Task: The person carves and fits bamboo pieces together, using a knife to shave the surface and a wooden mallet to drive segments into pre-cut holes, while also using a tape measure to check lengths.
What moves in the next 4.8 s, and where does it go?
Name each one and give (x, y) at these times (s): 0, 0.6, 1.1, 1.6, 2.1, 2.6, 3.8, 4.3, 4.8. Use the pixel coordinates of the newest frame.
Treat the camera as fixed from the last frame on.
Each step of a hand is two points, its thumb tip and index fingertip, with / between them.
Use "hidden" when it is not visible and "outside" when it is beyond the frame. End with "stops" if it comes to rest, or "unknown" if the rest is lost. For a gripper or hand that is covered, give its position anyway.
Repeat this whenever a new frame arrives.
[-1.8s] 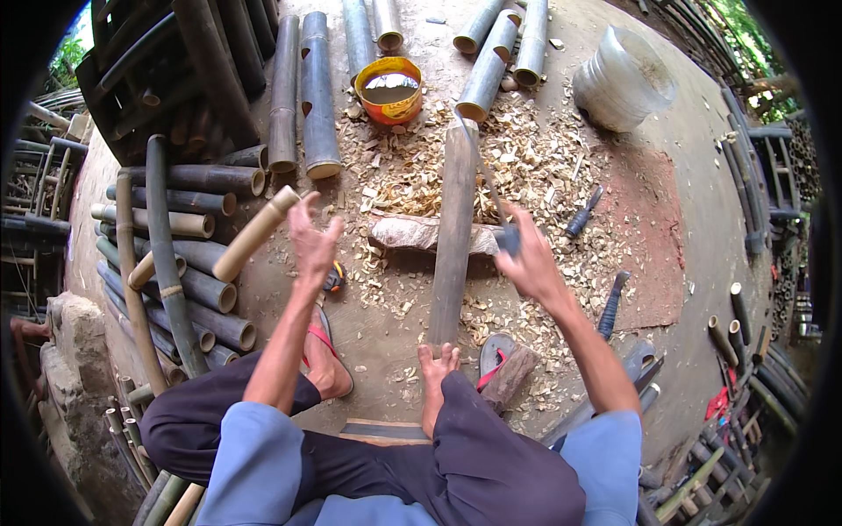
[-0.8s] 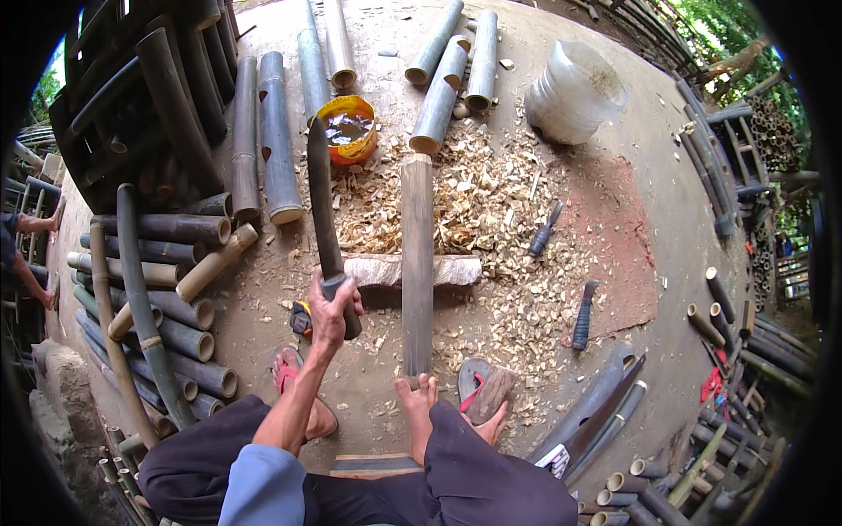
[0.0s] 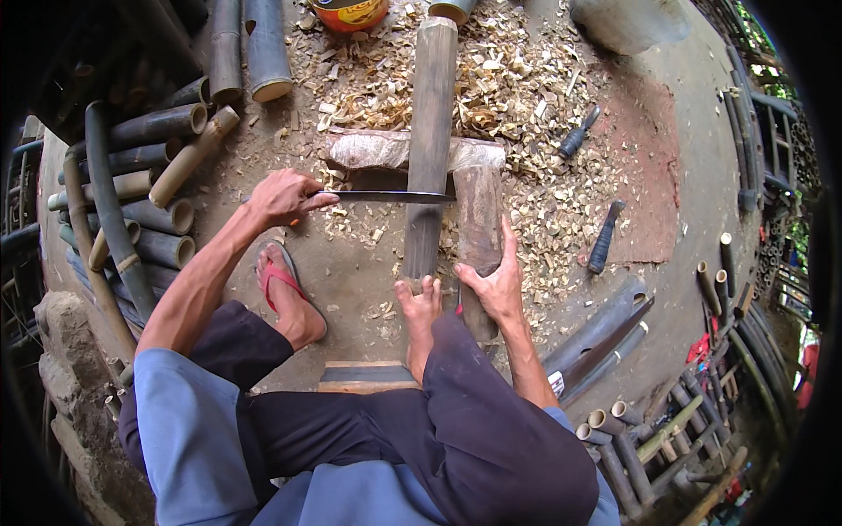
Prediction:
machete with dark handle: (368, 196) (363, 184) (367, 198) (361, 201) (366, 208) (356, 220) (354, 241) (353, 239) (355, 226)
wooden log mallet: (479, 243) (511, 216) (481, 179) (489, 140) (506, 228) (495, 264) (474, 267) (399, 348) (445, 259)
left hand: (332, 200)/(314, 201) (336, 191)/(310, 190) (344, 203)/(311, 202) (333, 207)/(308, 208) (312, 235)/(314, 221) (314, 240)/(309, 224) (291, 239)/(294, 231) (291, 233)/(295, 226) (297, 220)/(299, 212)
right hand: (459, 267)/(506, 216) (493, 249)/(540, 179) (463, 220)/(496, 123) (482, 189)/(515, 106) (499, 249)/(519, 206) (473, 291)/(507, 254) (467, 311)/(497, 264) (446, 335)/(412, 308) (458, 306)/(444, 267)

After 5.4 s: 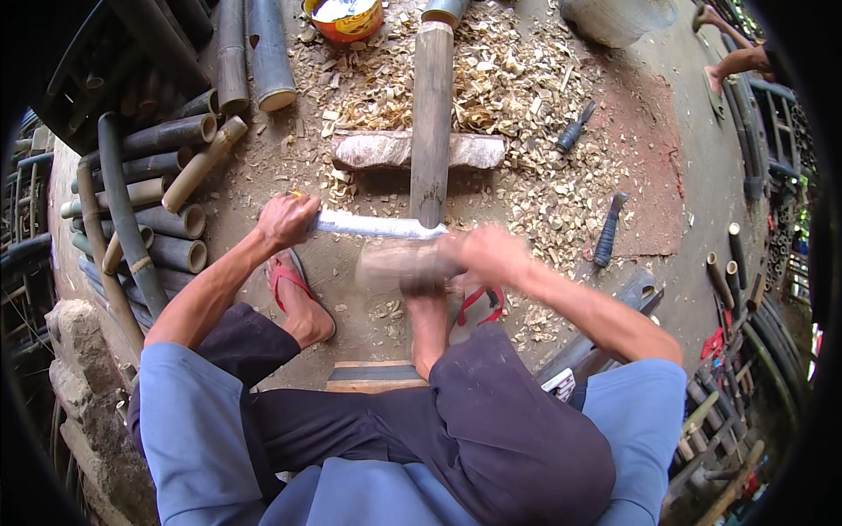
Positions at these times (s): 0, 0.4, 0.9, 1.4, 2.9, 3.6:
machete with dark handle: (362, 225) (336, 224) (359, 253) (360, 199) (364, 188) (358, 195)
wooden log mallet: (421, 260) (426, 241) (498, 280) (484, 246) (510, 124) (436, 195)
left hand: (308, 220)/(308, 211) (305, 224)/(307, 213) (302, 279)/(300, 257) (298, 211)/(295, 194) (302, 201)/(299, 186) (300, 214)/(299, 199)
right hand: (448, 314)/(433, 268) (456, 275)/(452, 216) (486, 305)/(511, 281) (470, 278)/(518, 221) (457, 205)/(501, 125) (442, 240)/(467, 156)

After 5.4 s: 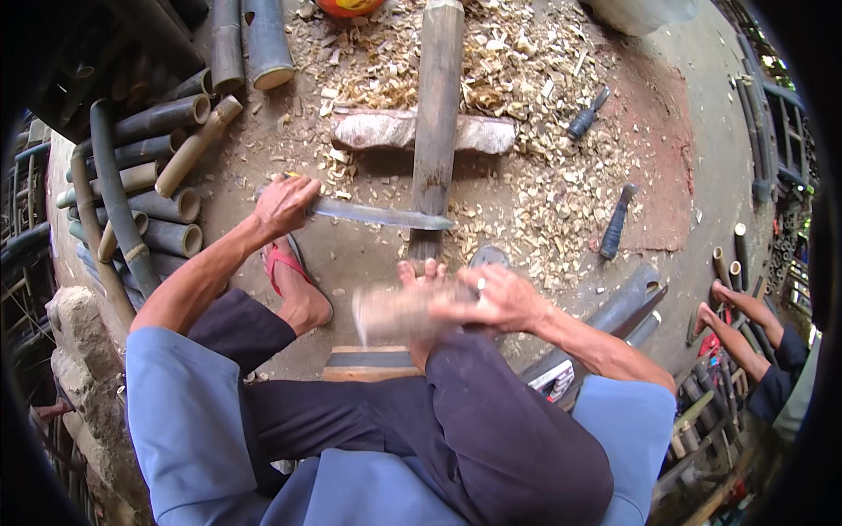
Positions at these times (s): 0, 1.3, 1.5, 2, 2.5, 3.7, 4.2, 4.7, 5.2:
machete with dark handle: (364, 214) (371, 83) (389, 186) (380, 179) (371, 192) (369, 207) (397, 112) (613, 165) (615, 166)
wooden log mallet: (421, 309) (525, 197) (543, 220) (496, 233) (515, 231) (409, 294) (542, 223) (543, 239) (543, 239)
left hand: (302, 208)/(308, 195) (322, 158)/(318, 144) (314, 194)/(314, 180) (318, 192)/(315, 180) (311, 194)/(314, 179) (310, 207)/(314, 187) (416, 182)/(411, 181) (440, 196)/(406, 188) (405, 198)/(392, 199)
right hand: (469, 305)/(438, 294) (514, 236)/(556, 183) (524, 244)/(572, 194) (495, 263)/(531, 198) (501, 261)/(546, 206) (444, 299)/(433, 262) (510, 265)/(558, 233) (581, 196)/(597, 199) (572, 198)/(586, 191)

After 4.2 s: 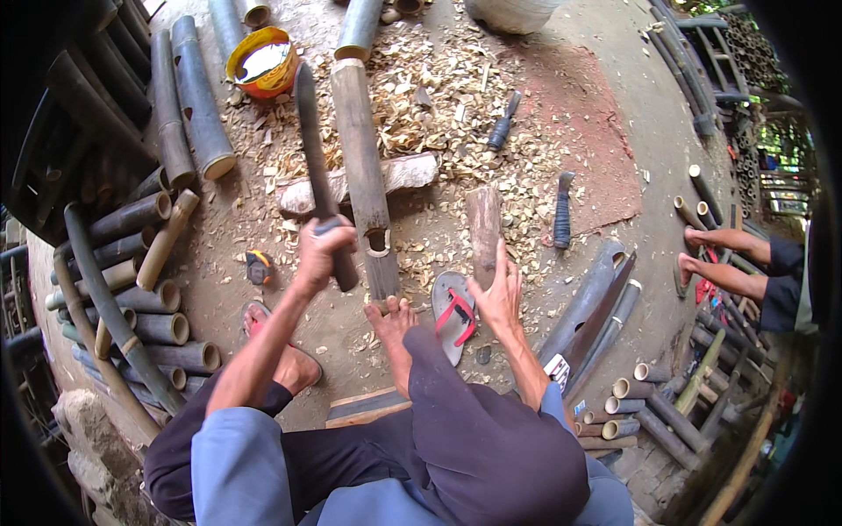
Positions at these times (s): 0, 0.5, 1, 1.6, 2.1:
machete with dark handle: (317, 178) (536, 161) (538, 161) (562, 157) (562, 157)
left hand: (355, 233)/(352, 233) (384, 240)/(353, 241) (355, 250)/(344, 254) (315, 276)/(313, 270) (157, 330)/(163, 318)
right hand: (465, 283)/(500, 240) (516, 200)/(534, 197) (509, 205)/(521, 194) (467, 427)/(476, 415) outside

